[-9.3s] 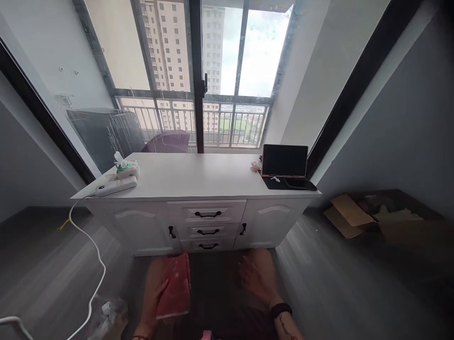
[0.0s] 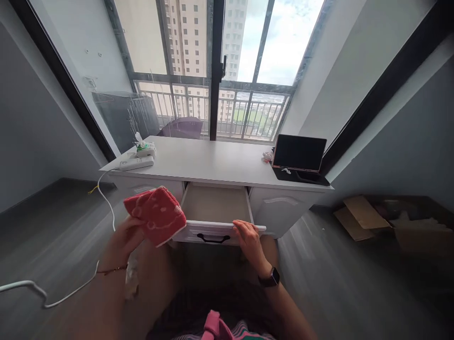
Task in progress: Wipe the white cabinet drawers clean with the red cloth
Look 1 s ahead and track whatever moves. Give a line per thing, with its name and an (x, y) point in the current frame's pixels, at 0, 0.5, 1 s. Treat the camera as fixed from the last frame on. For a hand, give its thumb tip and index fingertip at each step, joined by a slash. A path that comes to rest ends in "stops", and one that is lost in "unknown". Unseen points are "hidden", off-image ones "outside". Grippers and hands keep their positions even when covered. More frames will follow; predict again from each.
red cloth: (157, 215) (190, 224) (217, 231)
right hand: (236, 227)/(233, 223) (251, 228)/(248, 224) (258, 226)/(249, 223)

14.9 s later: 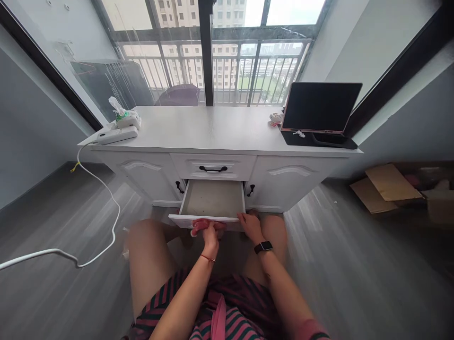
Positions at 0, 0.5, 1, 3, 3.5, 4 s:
red cloth: hidden hidden hidden (182, 241) (189, 229) hidden
white drawer with black handle: (210, 223) (211, 222) (210, 224) (209, 214) (211, 191) (212, 187)
right hand: (238, 214)/(239, 221) (239, 214)/(240, 222) (237, 214)/(239, 222) (205, 220)/(203, 219) (211, 197)/(209, 196) (207, 197)/(205, 199)

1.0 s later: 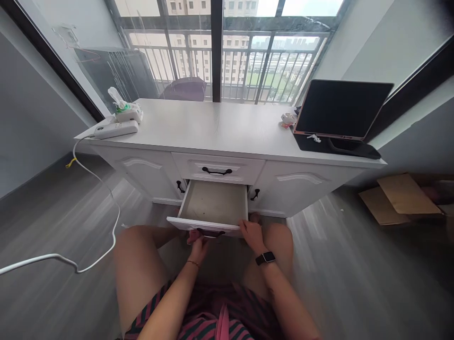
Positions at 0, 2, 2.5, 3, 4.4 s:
red cloth: hidden (179, 247) (188, 236) hidden (205, 202)
white drawer with black handle: (210, 229) (209, 218) (213, 193) (215, 188) (215, 188)
right hand: (240, 220)/(241, 229) (205, 224)/(203, 223) (213, 199)/(211, 198) (209, 201)/(206, 202) (204, 195)/(201, 197)

